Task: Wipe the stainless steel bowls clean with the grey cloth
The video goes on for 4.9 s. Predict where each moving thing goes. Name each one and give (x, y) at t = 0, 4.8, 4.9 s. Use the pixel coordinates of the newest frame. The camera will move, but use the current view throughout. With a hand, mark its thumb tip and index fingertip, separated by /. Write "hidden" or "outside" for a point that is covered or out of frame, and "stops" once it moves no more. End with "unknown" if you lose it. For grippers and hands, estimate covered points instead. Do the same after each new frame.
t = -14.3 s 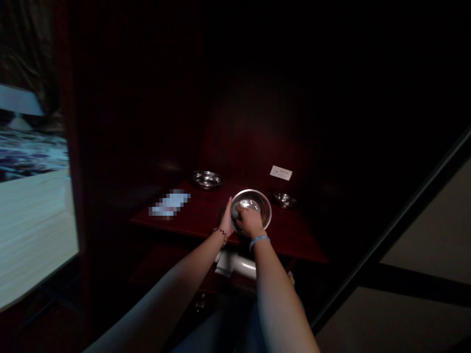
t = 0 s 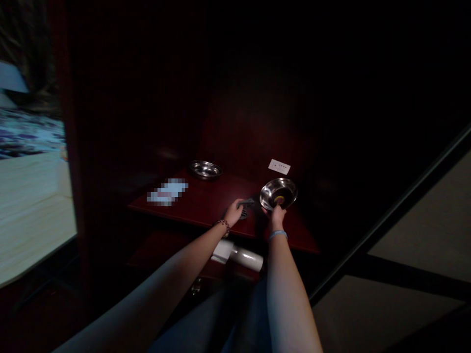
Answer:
stainless steel bowl with sticker: (278, 194) (241, 187) (241, 187)
grey cloth: (247, 207) (243, 216) (244, 215)
left hand: (244, 207)/(246, 203) (238, 200)/(237, 198) (238, 200)/(237, 198)
right hand: (275, 203)/(279, 200) (238, 227)/(239, 215) (240, 225)/(238, 216)

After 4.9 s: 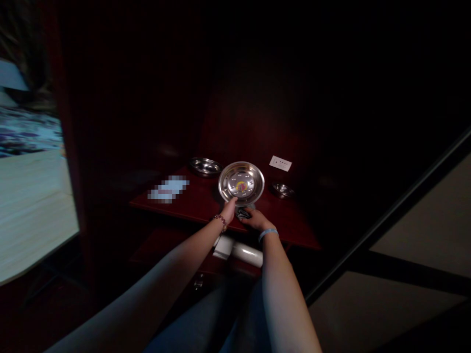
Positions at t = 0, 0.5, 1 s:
grey cloth: (244, 212) (264, 203) (272, 196)
right hand: (241, 222)/(239, 212) (261, 205)/(261, 203) (278, 195)/(275, 194)

